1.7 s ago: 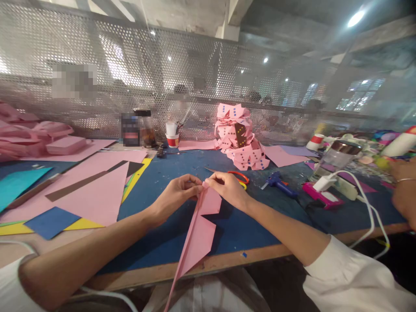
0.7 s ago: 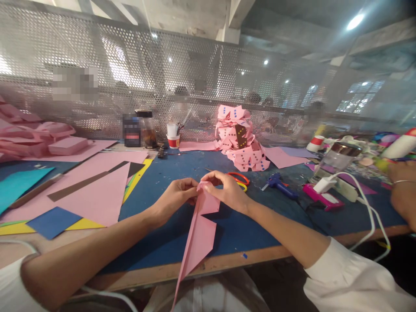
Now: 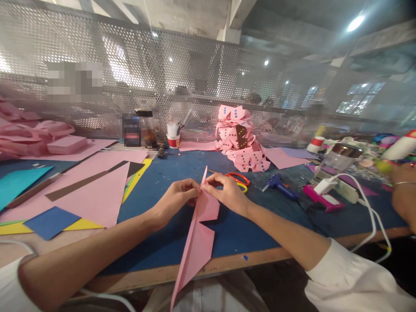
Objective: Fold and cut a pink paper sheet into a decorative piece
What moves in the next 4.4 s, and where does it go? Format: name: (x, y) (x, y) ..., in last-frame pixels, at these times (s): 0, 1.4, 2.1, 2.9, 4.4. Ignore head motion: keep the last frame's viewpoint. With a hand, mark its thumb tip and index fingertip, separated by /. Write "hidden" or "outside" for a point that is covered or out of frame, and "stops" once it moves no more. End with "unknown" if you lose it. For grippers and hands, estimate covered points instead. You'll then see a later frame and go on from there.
right hand: (203, 186)/(203, 186) (211, 189)/(199, 189) (206, 182)/(207, 189) (205, 185)/(206, 189) (205, 182)/(212, 190)

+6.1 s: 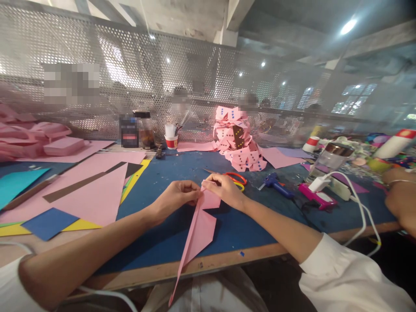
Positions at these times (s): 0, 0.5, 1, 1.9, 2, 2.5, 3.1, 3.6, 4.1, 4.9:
right hand: (203, 182)/(206, 188) (204, 183)/(208, 189) (202, 186)/(207, 191) (204, 182)/(209, 191) (204, 182)/(208, 191) (203, 183)/(208, 192) (203, 184)/(210, 192) (203, 183)/(213, 192) (205, 180)/(217, 190) (201, 188)/(207, 195)

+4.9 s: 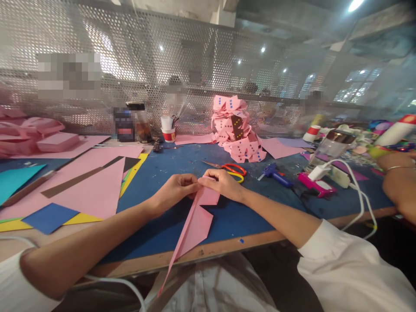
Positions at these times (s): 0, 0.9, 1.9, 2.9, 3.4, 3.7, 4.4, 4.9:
notched folded pink paper: (198, 216) (199, 207) (205, 194) (197, 170) (192, 164) (193, 165) (194, 162) (195, 161)
left hand: (206, 186)/(199, 191) (205, 183)/(201, 185) (205, 194)/(202, 192) (199, 177)/(196, 175) (194, 171)/(190, 169) (196, 173)/(193, 170) (198, 180)/(196, 170) (197, 180)/(196, 169)
right hand: (199, 180)/(206, 186) (206, 168)/(219, 178) (213, 160)/(226, 170) (203, 171)/(208, 178) (207, 179)/(198, 175) (201, 184)/(196, 181) stops

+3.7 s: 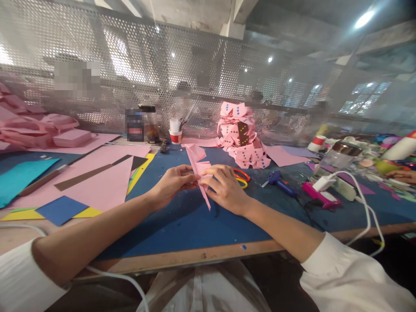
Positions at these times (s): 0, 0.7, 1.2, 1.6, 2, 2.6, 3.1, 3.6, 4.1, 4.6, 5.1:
notched folded pink paper: (200, 167) (201, 165) (202, 164) (202, 163) (202, 163) (198, 161) (199, 162) (200, 161) (204, 158) (196, 158) (194, 158)
left hand: (202, 176)/(199, 173) (204, 182)/(202, 172) (203, 183)/(202, 172) (204, 183)/(202, 173) (204, 183)/(202, 173) (203, 180)/(200, 172) (205, 183)/(203, 172) (206, 184)/(203, 174) (208, 186)/(206, 175) (203, 174)/(201, 174) (203, 176)/(201, 176)
right hand: (206, 187)/(201, 183) (206, 187)/(203, 185) (205, 190)/(203, 185) (204, 190)/(203, 185) (204, 190)/(203, 186) (206, 187)/(202, 181) (205, 188)/(203, 185) (204, 188)/(206, 186) (207, 183)/(207, 183) (212, 175)/(214, 170) (202, 182)/(203, 184)

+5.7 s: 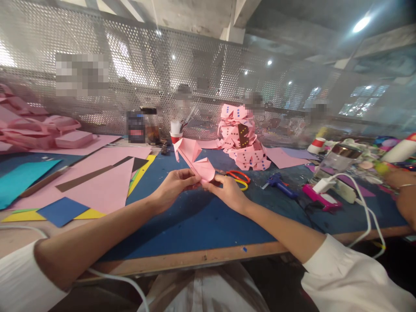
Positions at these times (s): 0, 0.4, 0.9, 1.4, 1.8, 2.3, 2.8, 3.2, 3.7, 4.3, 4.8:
right hand: (203, 184)/(204, 187) (202, 183)/(204, 188) (203, 183)/(205, 189) (203, 183)/(203, 187) (202, 183)/(204, 188) (201, 183)/(204, 190) (207, 178)/(202, 188) (201, 185)/(205, 191) (201, 185)/(203, 191) (201, 185)/(206, 193) (209, 177)/(204, 191)

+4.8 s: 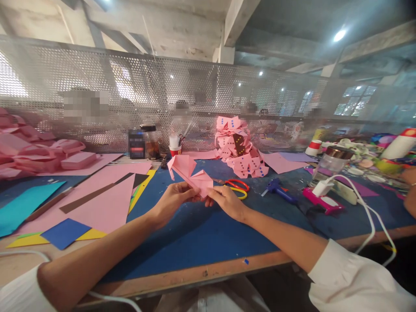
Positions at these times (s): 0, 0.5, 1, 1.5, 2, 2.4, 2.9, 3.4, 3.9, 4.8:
left hand: (202, 189)/(201, 194) (202, 191)/(201, 196) (200, 188)/(200, 193) (198, 186)/(199, 192) (198, 185)/(197, 190) (198, 185)/(198, 190) (199, 186)/(199, 192) (200, 186)/(200, 192) (199, 185)/(199, 192) (197, 183)/(199, 190)
right hand: (206, 188)/(203, 202) (200, 198)/(206, 205) (201, 197)/(204, 204) (203, 197)/(205, 204) (205, 190)/(203, 202) (202, 194)/(203, 202) (201, 196)/(204, 204) (201, 195)/(204, 205) (201, 196)/(205, 205) (204, 194)/(206, 202)

